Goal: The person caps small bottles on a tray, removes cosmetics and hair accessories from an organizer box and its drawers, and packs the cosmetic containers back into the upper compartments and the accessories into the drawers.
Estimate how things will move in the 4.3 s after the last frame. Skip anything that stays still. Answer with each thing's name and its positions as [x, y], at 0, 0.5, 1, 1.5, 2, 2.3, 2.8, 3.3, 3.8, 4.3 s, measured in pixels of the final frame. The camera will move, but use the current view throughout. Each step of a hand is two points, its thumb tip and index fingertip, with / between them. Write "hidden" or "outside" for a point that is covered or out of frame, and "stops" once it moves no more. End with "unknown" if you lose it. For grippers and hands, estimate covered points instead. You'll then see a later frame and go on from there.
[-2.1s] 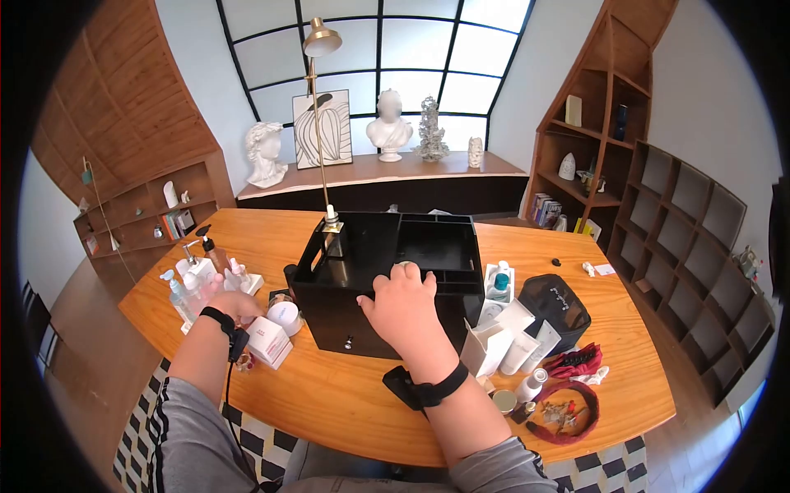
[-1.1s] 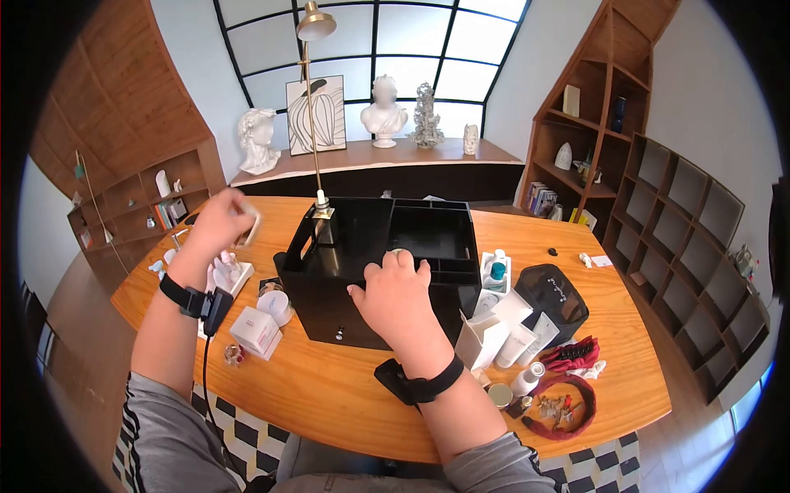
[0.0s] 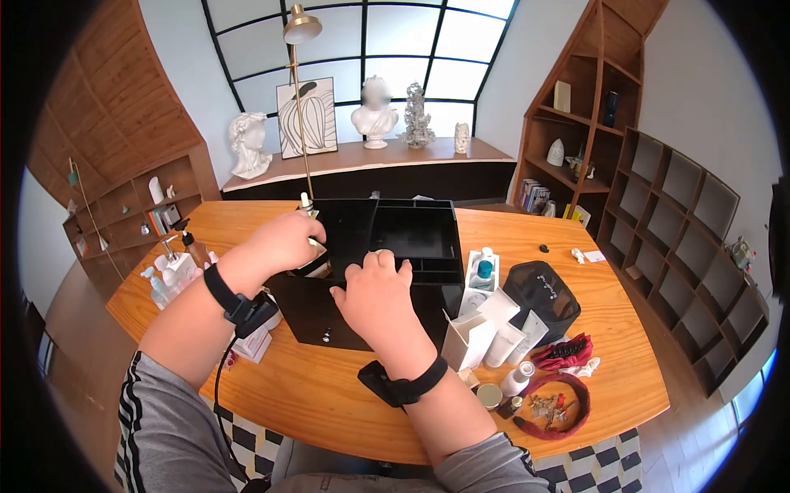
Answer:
square glass cream jar with gold lid: [315, 259] [319, 253] [324, 245] [309, 247] stops
white carton with red stripe: [253, 345] [253, 345] [253, 345] [253, 345] [242, 345] [247, 363] [251, 372] [254, 374] [257, 374] [244, 230]
left hand: [317, 250]/[320, 240] [317, 268]/[314, 252] [324, 265]/[323, 229] [252, 321]/[239, 285] [260, 348]/[249, 315] [264, 380]/[261, 333] [265, 400]/[250, 337] [267, 405]/[241, 337] [268, 407]/[239, 343] [264, 269]/[230, 191]

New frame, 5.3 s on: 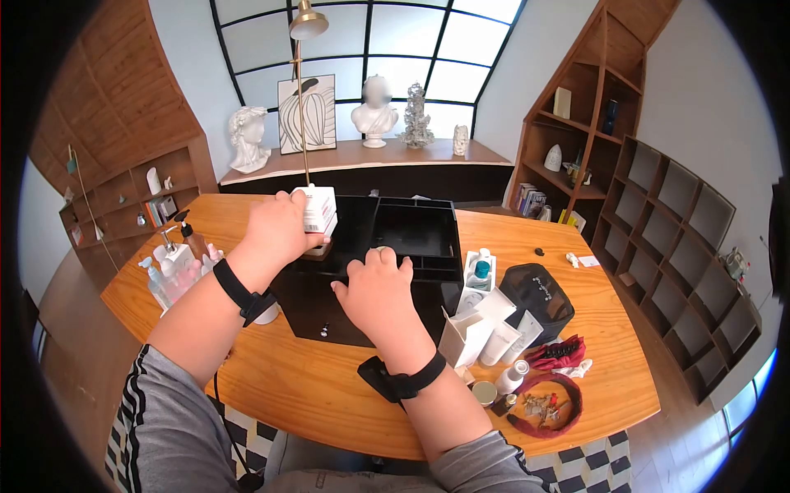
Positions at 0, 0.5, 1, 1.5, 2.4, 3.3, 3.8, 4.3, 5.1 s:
round white jar: [267, 314] [267, 314] [265, 305] [268, 314] [313, 244] [320, 257] [330, 256] [324, 256] [309, 255]
left hand: [316, 242]/[294, 203] [304, 228]/[290, 198] [263, 302]/[254, 278] [272, 334]/[259, 304] [322, 259]/[306, 226] [325, 261]/[315, 249] [329, 268]/[315, 250] [321, 269]/[324, 247] [325, 293]/[321, 266]

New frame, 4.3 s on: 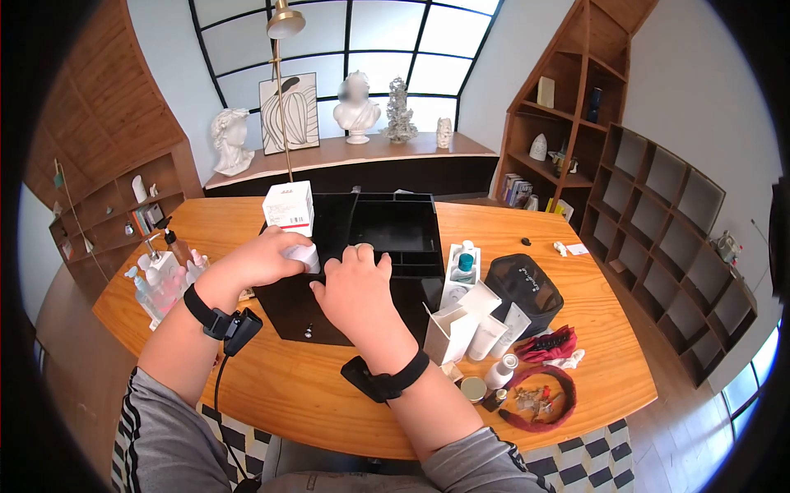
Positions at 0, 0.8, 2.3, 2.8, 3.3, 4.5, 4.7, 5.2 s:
round white jar: [304, 256] [288, 257] [280, 260] stops
amber bottle with dark cap: hidden hidden [211, 229] [288, 236] [336, 218] [323, 205] stops
left hand: [300, 270]/[303, 247] [304, 294]/[300, 266] [212, 236]/[193, 214] [295, 242]/[283, 199] [341, 211]/[339, 181] [220, 198]/[220, 195] [229, 232]/[227, 230] [253, 301]/[248, 288]

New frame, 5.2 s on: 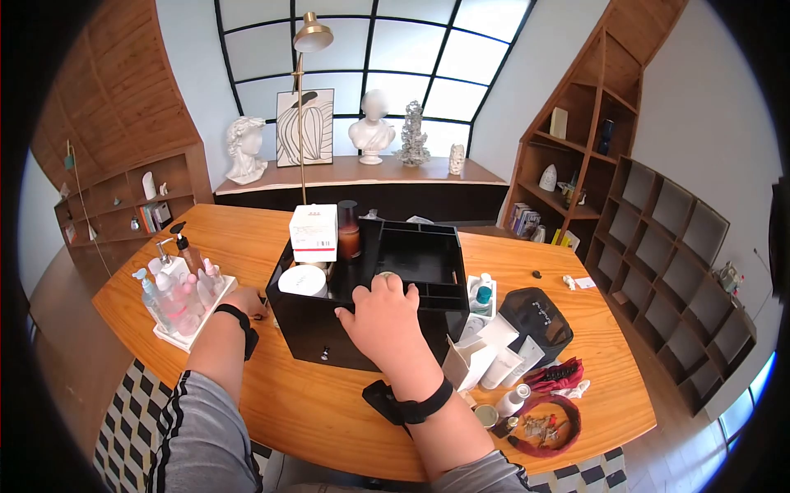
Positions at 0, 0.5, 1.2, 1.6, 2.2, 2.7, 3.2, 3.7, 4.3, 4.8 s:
small black compact with picture lid: [262, 304] [219, 182] [359, 282] [361, 289] [356, 286] [359, 286] [350, 271] stops
small gold-capped bottle: hidden hidden hidden hidden hidden hidden hidden [280, 324] [283, 320] [253, 296]
left hand: [263, 316]/[258, 302] [231, 195]/[212, 168] [352, 301]/[353, 273] [349, 300]/[361, 282] [336, 294]/[359, 289] [353, 290]/[351, 290] [358, 314]/[347, 285] [255, 301]/[255, 285] [293, 329]/[289, 311] [267, 298]/[252, 286]
right hand: [343, 309]/[363, 298] [343, 309]/[364, 297] [351, 320]/[366, 300] [365, 333]/[374, 308] [371, 336]/[377, 311] [368, 336]/[374, 317] [368, 339]/[372, 318] [360, 337]/[367, 317] stops

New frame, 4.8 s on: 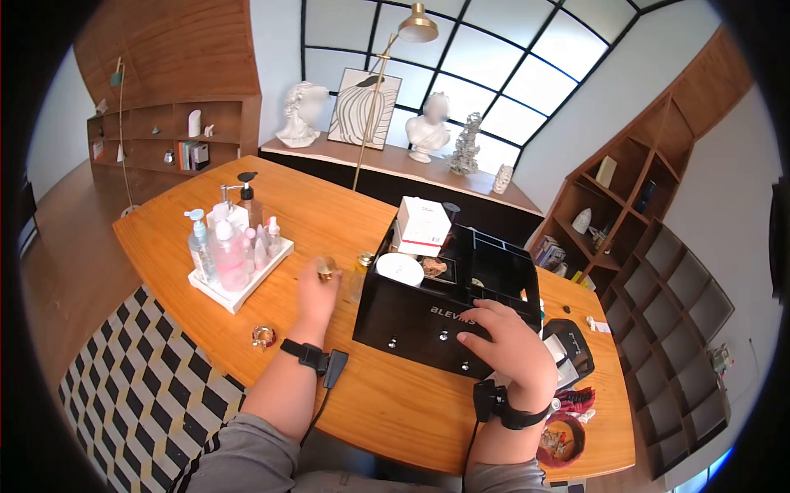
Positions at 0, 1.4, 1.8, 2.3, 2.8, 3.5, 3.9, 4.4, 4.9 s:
small gold-capped bottle: [326, 269] [461, 233] [452, 253] [457, 262] stops
glass perfume bottle with yellow ribbon: [359, 277] [359, 277] [359, 277] [359, 277] [360, 271] [333, 254] [316, 243] [407, 298] [458, 289]
left hand: [337, 273]/[322, 258] [338, 271]/[317, 250] [336, 273]/[326, 261] [355, 286]/[342, 269] [363, 288]/[356, 274] [342, 267]/[323, 262] [326, 258]/[303, 241] [386, 318]/[369, 278] [376, 308]/[352, 265]
right hand: [464, 337]/[468, 317] [459, 242]/[468, 222] [451, 264]/[455, 249] [461, 259]/[463, 227] [582, 352]/[610, 308] [576, 340]/[591, 306] [500, 317]/[515, 287] [396, 331]/[418, 285] [413, 309]/[439, 279]

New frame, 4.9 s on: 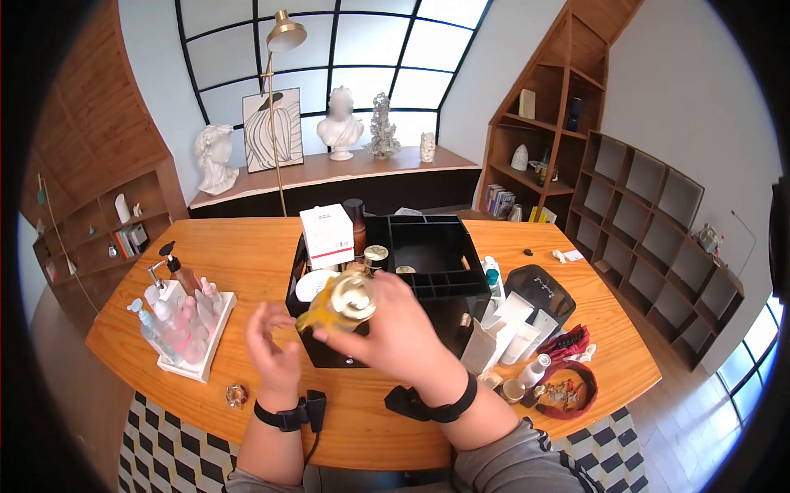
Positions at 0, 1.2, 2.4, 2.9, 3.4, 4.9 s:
glass perfume bottle with yellow ribbon: [339, 306] [369, 270] [361, 265] stops
red and gold hair clip: [236, 396] [236, 396] [236, 396] [236, 396] [236, 396] [401, 319]
left hand: [302, 338]/[265, 304] [260, 300]/[256, 292] [291, 303]/[291, 300] [288, 306]/[290, 301] [205, 355]/[200, 344] [434, 354]/[437, 298]
right hand: [326, 332]/[341, 292] [355, 287]/[389, 257] [389, 319]/[393, 297] [515, 293]/[505, 277] [594, 291]/[595, 272] [438, 340]/[436, 284]

